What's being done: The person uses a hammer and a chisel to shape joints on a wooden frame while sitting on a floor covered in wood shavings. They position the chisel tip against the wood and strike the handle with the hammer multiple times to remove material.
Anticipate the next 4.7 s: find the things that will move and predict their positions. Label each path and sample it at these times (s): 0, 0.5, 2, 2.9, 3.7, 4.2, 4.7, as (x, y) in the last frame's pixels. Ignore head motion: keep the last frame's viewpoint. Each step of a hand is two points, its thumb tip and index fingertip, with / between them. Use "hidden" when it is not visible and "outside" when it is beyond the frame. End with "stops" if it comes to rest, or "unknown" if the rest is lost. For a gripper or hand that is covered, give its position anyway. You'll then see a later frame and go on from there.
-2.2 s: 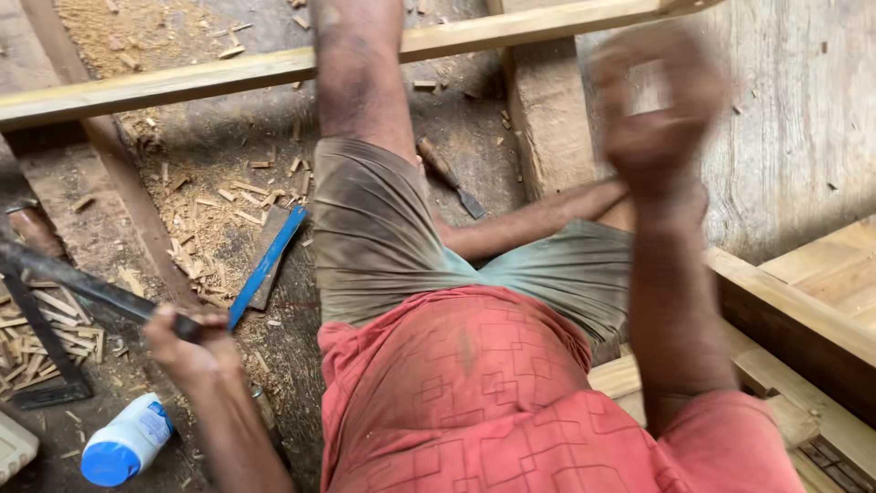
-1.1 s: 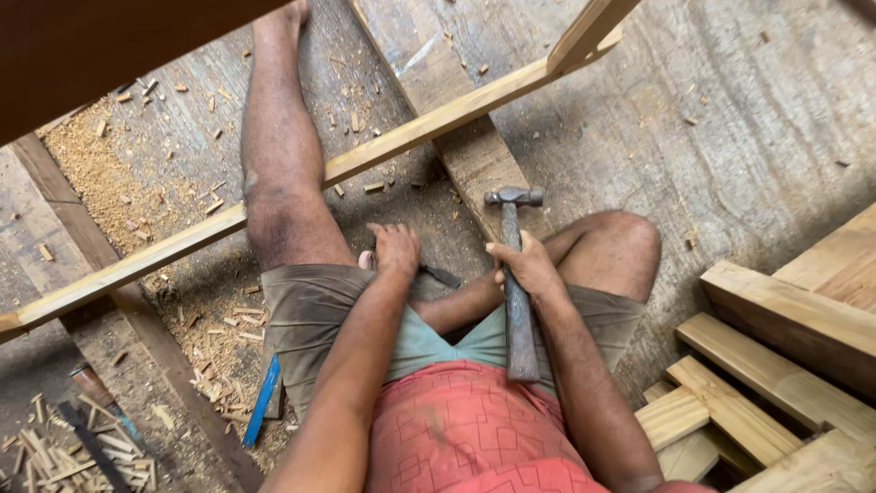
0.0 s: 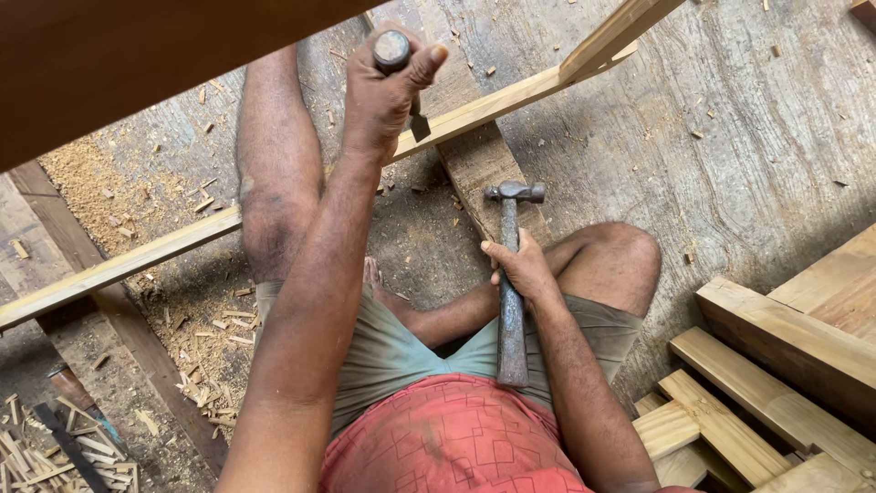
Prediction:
ball-peen hammer: (511, 267) (512, 266) (517, 268) (510, 171) (496, 143) (600, 309) (583, 307)
wooden-handled chisel with metal cap: (402, 82) (407, 88) (412, 87) (424, 123) (427, 94) (412, 88) (432, 95)
left hand: (439, 53)/(423, 64) (444, 71)/(424, 78) (454, 71)/(431, 81) (464, 115)/(453, 96) (450, 66)/(446, 82) (455, 65)/(433, 59) (469, 77)/(450, 70)
right hand: (484, 244)/(500, 244) (484, 245)/(501, 241) (488, 248)/(501, 240) (496, 180)/(518, 128) (486, 159)/(502, 93) (584, 302)/(594, 267) (566, 298)/(583, 261)

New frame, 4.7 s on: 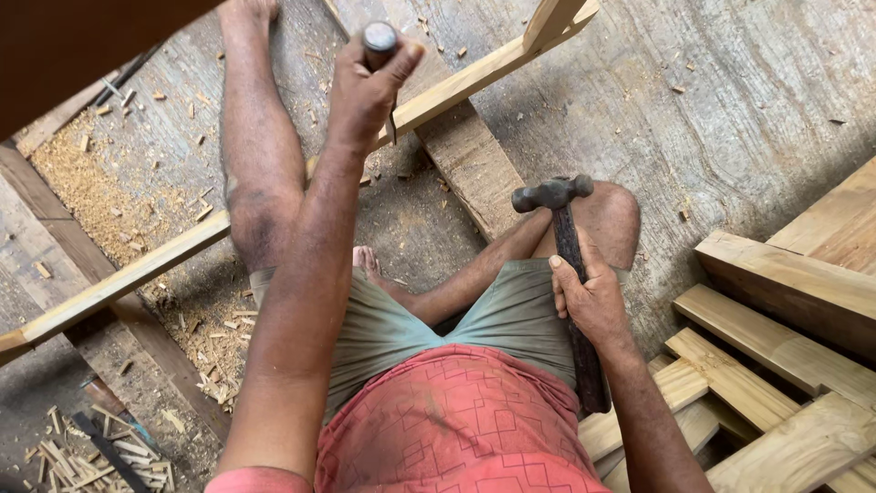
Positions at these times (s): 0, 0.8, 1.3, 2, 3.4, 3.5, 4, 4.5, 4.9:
ball-peen hammer: (572, 267) (575, 265) (521, 128) (499, 137) (470, 127) (496, 126) (522, 122) (486, 131) (515, 183)
wooden-handled chisel with metal cap: (385, 75) (400, 87) (410, 88) (413, 92) (397, 82) (398, 82) (405, 83) (409, 82) (366, 84)
left hand: (418, 52)/(401, 49) (444, 82)/(420, 89) (450, 88)/(427, 69) (456, 94)/(435, 79) (438, 74)/(425, 58) (441, 76)/(419, 75) (448, 79)/(425, 78) (451, 79)/(431, 73) (387, 73)/(369, 60)
right hand: (553, 260)/(568, 221) (554, 261)/(572, 219) (485, 141)/(506, 92) (473, 151)/(505, 100) (458, 148)/(470, 88) (478, 149)/(510, 87) (494, 133)/(532, 76) (450, 150)/(481, 106) (488, 193)/(519, 140)

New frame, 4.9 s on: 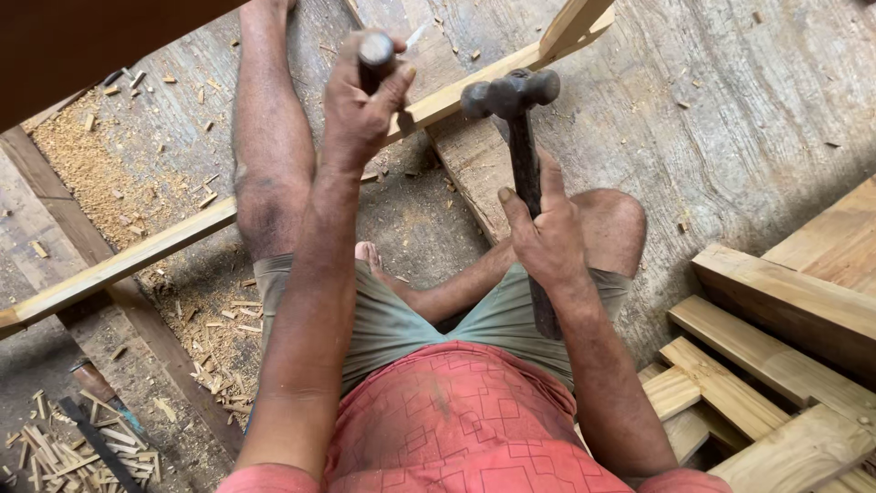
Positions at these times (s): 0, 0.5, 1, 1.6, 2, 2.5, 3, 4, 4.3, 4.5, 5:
ball-peen hammer: (527, 185) (528, 216) (565, 189) (578, 152) (498, 183) (534, 221) (525, 228) (468, 149) (519, 159) (475, 157) (535, 222)
wooden-handled chisel with metal cap: (387, 78) (374, 122) (399, 98) (420, 91) (399, 99) (369, 123) (363, 131) (384, 107) (401, 97) (386, 103) (365, 127)
left hand: (409, 70)/(392, 55) (395, 100)/(381, 111) (436, 82)/(417, 86) (460, 83)/(436, 86) (428, 75)/(411, 91) (382, 95)/(375, 111) (376, 106)/(369, 119) (431, 95)/(422, 97) (437, 92)/(416, 90) (411, 80)/(403, 91) (377, 99)/(370, 113)
right hand: (500, 193)/(533, 143) (506, 222)/(534, 178) (532, 201)/(577, 145) (525, 153)/(586, 107) (483, 199)/(507, 144) (510, 233)/(544, 187) (503, 240)/(536, 193) (459, 163)/(474, 127) (485, 164)/(522, 124) (470, 179)/(481, 135) (515, 237)/(541, 195)

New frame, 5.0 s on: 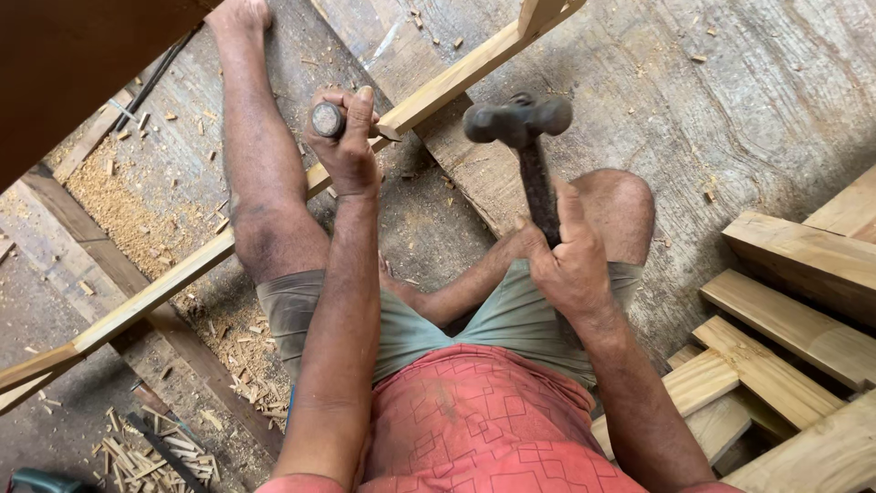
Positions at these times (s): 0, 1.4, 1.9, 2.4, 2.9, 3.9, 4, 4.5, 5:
ball-peen hammer: (542, 205) (522, 217) (510, 204) (524, 168) (462, 139) (573, 244) (571, 225) (455, 143) (461, 154)
wooden-handled chisel with metal cap: (353, 126) (356, 119) (368, 106) (379, 92) (371, 101) (357, 113) (368, 113) stops
left hand: (360, 95)/(356, 111) (367, 86)/(370, 98) (388, 83)/(384, 77) (419, 76)/(398, 75) (398, 77)/(390, 84) (375, 81)/(366, 97) (388, 77)/(379, 93) (399, 87)/(385, 82) (402, 94)/(388, 86)
right hand: (521, 224)/(547, 174) (481, 213)/(500, 170) (460, 171)/(493, 132) (471, 160)/(510, 120) (468, 166)/(472, 124) (553, 253)/(574, 218) (549, 238)/(575, 196) (459, 164)/(466, 115) (458, 174)/(473, 125)

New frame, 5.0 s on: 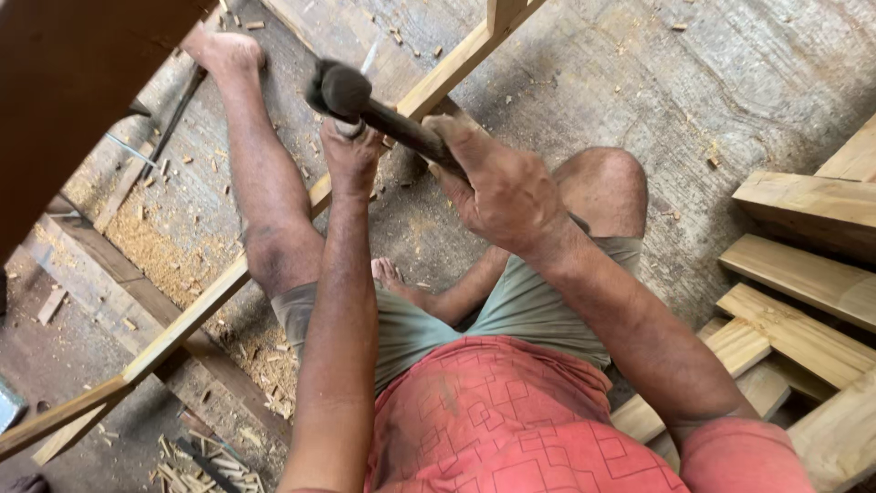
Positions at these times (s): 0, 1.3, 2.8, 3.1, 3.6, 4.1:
ball-peen hammer: (431, 148) (577, 213) (430, 128) (425, 141) (556, 214) (556, 212)
wooden-handled chisel with metal cap: (357, 131) (348, 152) (356, 118) (355, 127) (354, 144) (356, 143)
left hand: (386, 109)/(372, 104) (362, 131)/(351, 141) (385, 94)/(378, 104) (387, 104)/(375, 99) (367, 124)/(358, 136) (370, 121)/(361, 135)
right hand: (433, 168)/(436, 118) (560, 223)/(579, 186) (439, 149)/(435, 121) (426, 154)/(425, 120) (540, 227)/(552, 187) (541, 228)/(555, 190)

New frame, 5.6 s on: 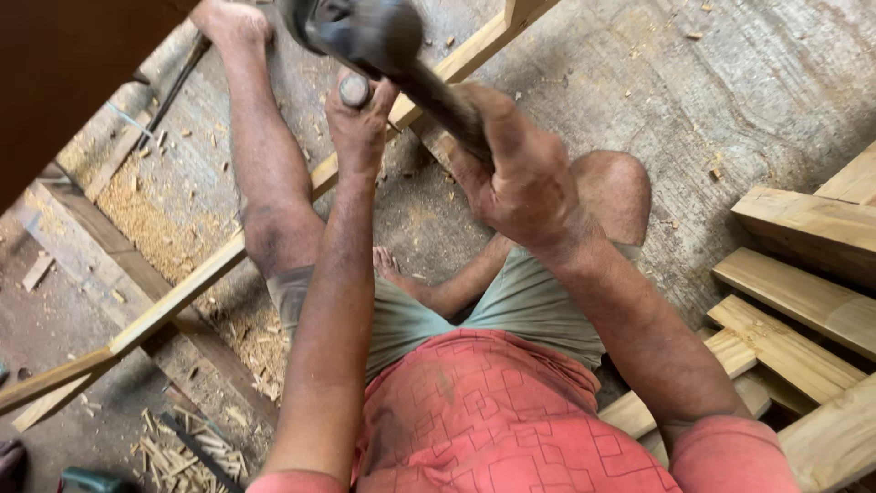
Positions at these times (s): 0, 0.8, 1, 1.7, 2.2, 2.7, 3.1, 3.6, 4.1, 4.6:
ball-peen hammer: (458, 120) (529, 195) (530, 197) (522, 202) (524, 202) (475, 170) (460, 140) (477, 147) (461, 144) (532, 175)
wooden-handled chisel with metal cap: (367, 104) (353, 140) (354, 136) (356, 127) (358, 129) (367, 120) (373, 113) (381, 105) (379, 107) (374, 94)
left hand: (392, 84)/(379, 90) (367, 114)/(360, 130) (369, 112)/(361, 126) (372, 101)/(361, 114) (374, 105)/(364, 118) (386, 97)/(357, 86) (411, 87)/(397, 88) (408, 79)/(397, 83) (411, 83)/(400, 77) (400, 80)/(377, 71)
right hand: (453, 137)/(462, 98) (517, 218)/(536, 172) (518, 220)/(537, 177) (508, 222)/(524, 175) (512, 225)/(529, 179) (456, 178)/(474, 133) (455, 158)/(468, 120) (450, 147)/(475, 120) (462, 174)/(474, 136) (518, 195)/(537, 150)

